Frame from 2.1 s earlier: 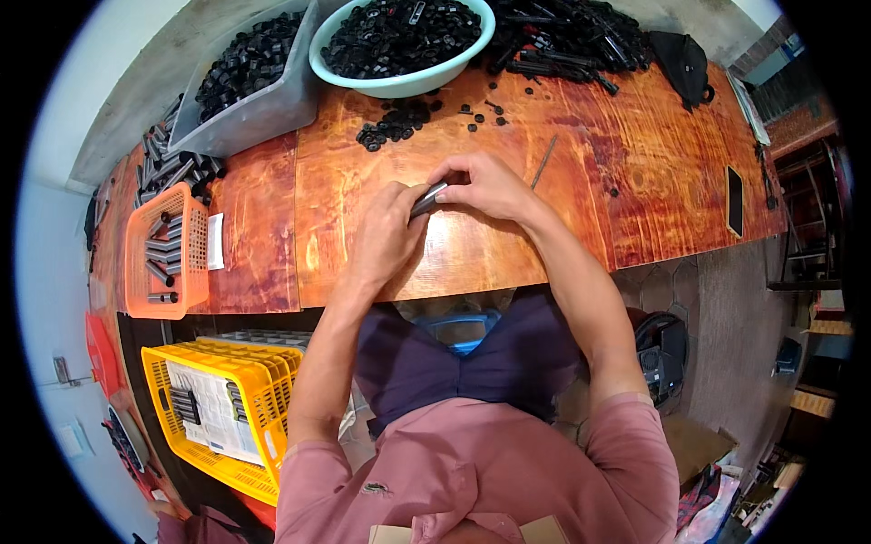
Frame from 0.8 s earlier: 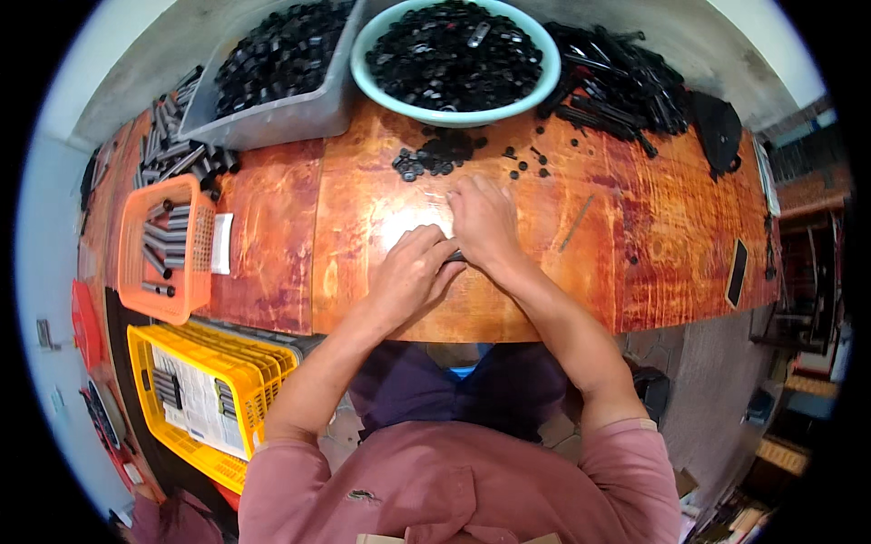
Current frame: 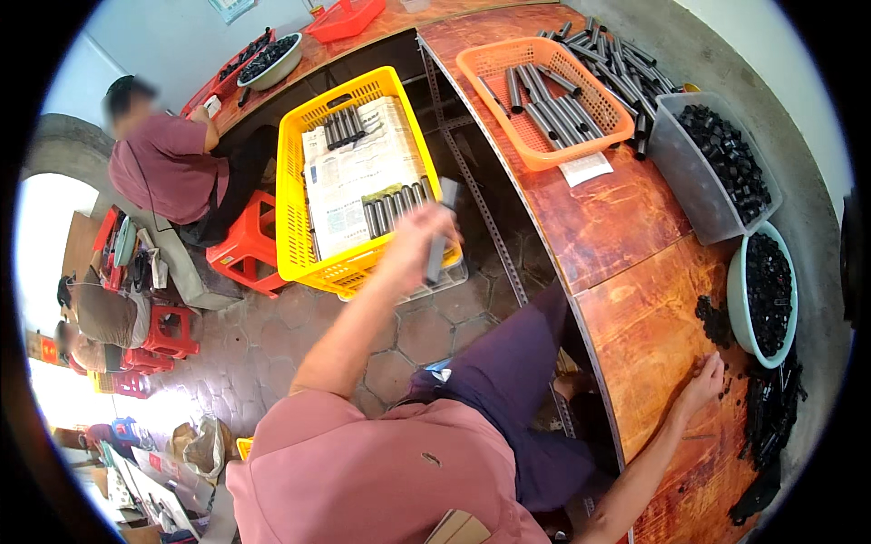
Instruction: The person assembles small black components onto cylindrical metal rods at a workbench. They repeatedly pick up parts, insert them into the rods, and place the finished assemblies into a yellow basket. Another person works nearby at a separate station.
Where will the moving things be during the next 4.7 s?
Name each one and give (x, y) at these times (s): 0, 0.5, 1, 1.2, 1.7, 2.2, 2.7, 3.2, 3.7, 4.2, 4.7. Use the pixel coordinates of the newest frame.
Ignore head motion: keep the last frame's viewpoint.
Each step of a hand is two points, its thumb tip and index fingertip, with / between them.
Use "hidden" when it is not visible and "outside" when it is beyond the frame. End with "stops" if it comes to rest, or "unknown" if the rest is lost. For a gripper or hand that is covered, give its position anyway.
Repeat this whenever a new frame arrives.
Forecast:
gray metal tube: (441, 231) (328, 211) (345, 212) (350, 225) (356, 225) (361, 223) stops
gray metal tube: (559, 80) (559, 80) (559, 80) (559, 80) (559, 80) (559, 80) (559, 80) (559, 80) (559, 80) (559, 83) (539, 86)
left hand: (450, 214)/(453, 209) (326, 199)/(323, 198) (344, 222)/(351, 210) (345, 238)/(360, 235) (355, 224)/(348, 227) (364, 226)/(357, 234) (366, 236)/(359, 245) (366, 248)/(361, 255) (350, 187)/(345, 184) (550, 85)/(549, 76) (550, 78)/(544, 80)
right hand: (718, 353)/(704, 358) (710, 351)/(699, 361) (708, 352)/(698, 367) (707, 350)/(698, 363) (708, 353)/(698, 362) (708, 351)/(700, 363) (708, 351)/(700, 362) (709, 348)/(700, 363) (704, 349)/(695, 358) (698, 352)/(692, 360) (691, 346)/(688, 351)

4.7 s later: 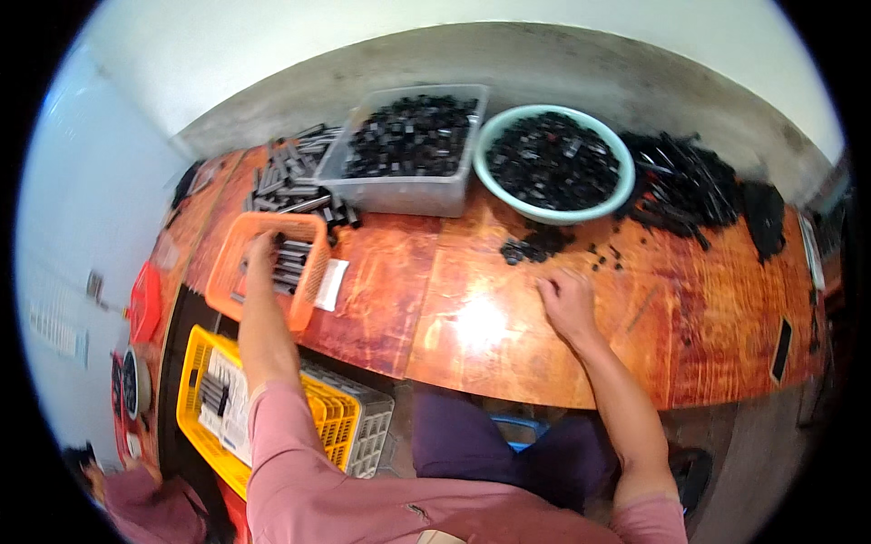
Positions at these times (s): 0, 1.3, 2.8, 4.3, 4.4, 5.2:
gray metal tube: (276, 241) (505, 279) (495, 273) (489, 283) (489, 280) (516, 304)
long black plastic insert: hidden hidden (688, 232) (606, 258) (616, 253) (540, 309)
left hand: (276, 228)/(275, 233) (446, 273)/(459, 268) (477, 246)/(498, 241) (490, 258)/(498, 252) (490, 258)/(498, 252) (540, 309)/(536, 293)
right hand: (543, 280)/(547, 284) (542, 283)/(531, 272) (672, 237)/(672, 222) (616, 280)/(624, 274) (622, 276)/(630, 270) (546, 287)/(549, 263)

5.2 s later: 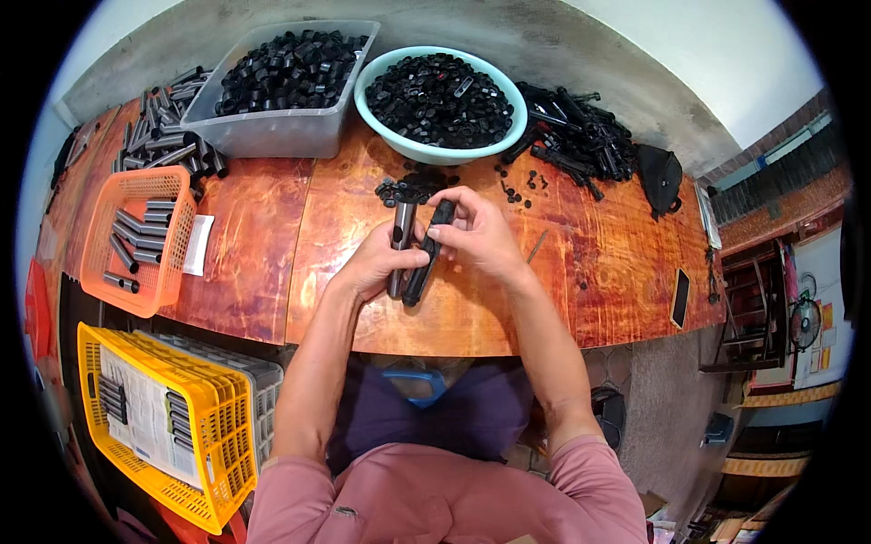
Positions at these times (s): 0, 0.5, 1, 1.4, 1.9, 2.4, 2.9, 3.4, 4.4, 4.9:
gray metal tube: (400, 249) (379, 231) (353, 210) (355, 208) (351, 207) (350, 208) (358, 211) (370, 199) (451, 249) (450, 246)
long black plastic insert: (427, 253) (410, 220) (412, 285) (407, 283) (401, 284) (399, 281) (397, 281) (412, 291) (429, 339) (428, 339)
left hand: (428, 253)/(421, 236) (399, 219)/(399, 203) (330, 192)/(350, 181) (329, 190)/(347, 179) (329, 190)/(348, 176) (328, 191)/(348, 176) (335, 191)/(357, 178) (397, 254)/(405, 232) (437, 306)/(445, 301) (438, 306)/(448, 301)
right hand: (433, 228)/(434, 203) (415, 244)/(416, 230) (425, 308)/(431, 291) (417, 308)/(424, 288) (412, 304)/(417, 286) (408, 301)/(410, 274) (398, 293)/(400, 265) (404, 300)/(413, 275) (453, 251)/(440, 256) (454, 252)/(438, 257)

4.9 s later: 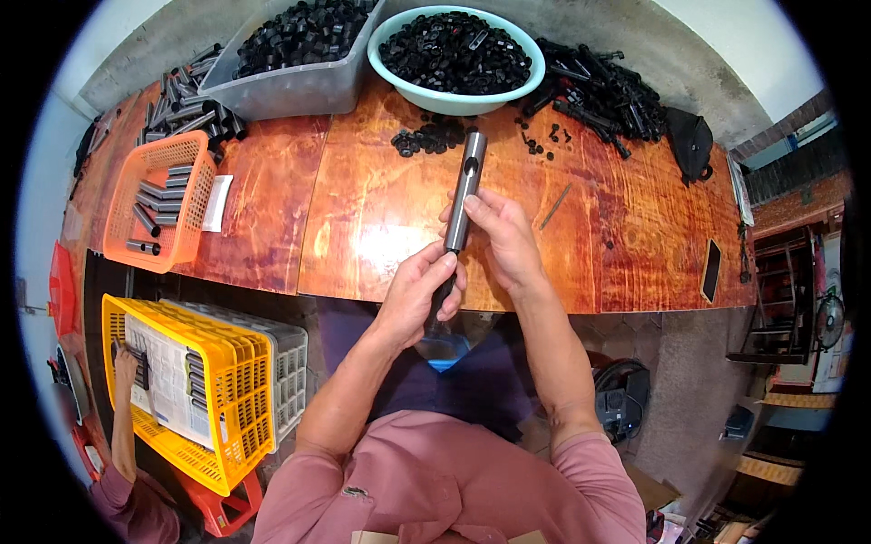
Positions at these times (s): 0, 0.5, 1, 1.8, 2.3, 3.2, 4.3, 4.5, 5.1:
gray metal tube: (465, 192) (462, 191) (431, 180) (387, 226) (409, 238) (389, 219) (422, 244) (425, 235) (400, 210)
long black plastic insert: (441, 288) (441, 288) (438, 278) (456, 297) (454, 287) (443, 259) (465, 299) (458, 296) (427, 269)
left hand: (452, 253)/(464, 250) (449, 250)/(462, 245) (424, 227)/(449, 227) (350, 170)/(387, 175) (379, 183)/(412, 184) (353, 181)/(374, 182) (396, 191)/(427, 198) (385, 191)/(428, 194) (362, 166)/(397, 151)
right hand: (469, 197)/(453, 203) (465, 194)/(449, 200) (467, 200)/(452, 193) (540, 310)/(536, 238) (522, 264)/(518, 205) (441, 270)/(449, 248) (524, 215)/(476, 201) (510, 214)/(469, 198) (431, 276)/(442, 248)

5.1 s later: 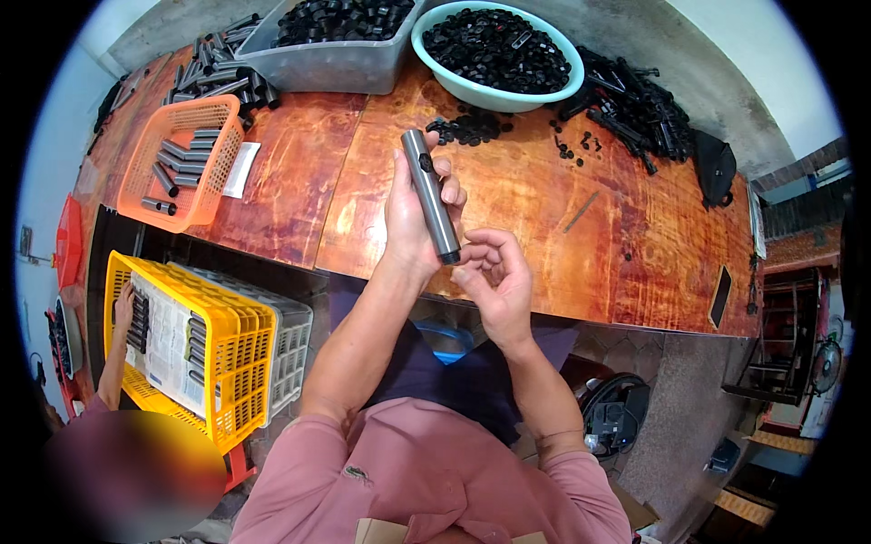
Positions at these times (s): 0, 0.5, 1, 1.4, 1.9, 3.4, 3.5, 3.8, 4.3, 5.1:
gray metal tube: (430, 194) (443, 178) (438, 176) (444, 156) (473, 205) (454, 222) (451, 224) (456, 224) (457, 226) (443, 223)
thin metal pick tool: (581, 212) (581, 212) (581, 212) (581, 212) (581, 212) (575, 211) (575, 206) (514, 214) (488, 221) (566, 235)
left hand: (397, 146)/(433, 136) (485, 186)/(478, 165) (473, 168)/(455, 186) (453, 133)/(458, 144) (444, 169)/(486, 160) (444, 198)/(469, 196) (442, 200)/(467, 196) (446, 202)/(467, 195) (449, 203)/(466, 194) (458, 213)/(460, 192)
right hand: (454, 264)/(468, 237) (469, 239)/(479, 217) (475, 213)/(483, 198) (483, 212)/(494, 194) (489, 269)/(504, 245) (592, 215)/(591, 210) (590, 211)/(589, 204) (521, 212)/(519, 202) (485, 220)/(486, 208) (543, 219)/(543, 207)

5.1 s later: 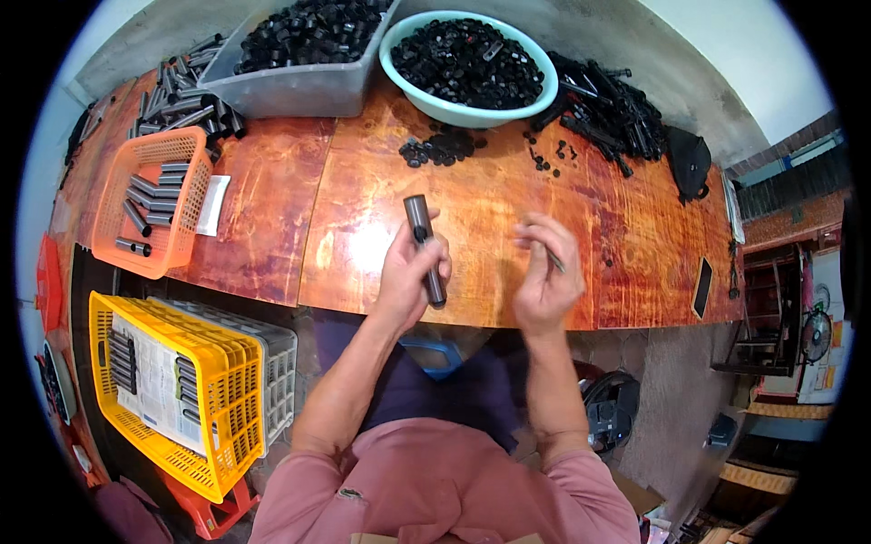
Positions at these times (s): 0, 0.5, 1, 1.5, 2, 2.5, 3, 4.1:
gray metal tube: (426, 250) (433, 201) (433, 210) (433, 199) (458, 170) (435, 176) (443, 172) (437, 193)
thin metal pick tool: (551, 256) (561, 245) (568, 238) stops
small black end cap: hidden hidden hidden hidden hidden hidden (341, 91) (405, 158)
left hand: (441, 240)/(440, 216) (462, 206)/(444, 210) (456, 212)/(449, 217) (457, 196)/(451, 201) (361, 82)/(355, 64) (259, 66)/(260, 56) (322, 82)/(329, 77) (402, 144)/(429, 146)
right hand: (528, 241)/(527, 230) (552, 235)/(554, 215) (420, 224)/(437, 196) (436, 222)/(457, 182) (450, 200)/(462, 172) (440, 200)/(455, 171) (446, 199)/(460, 172) (439, 215)/(443, 194)

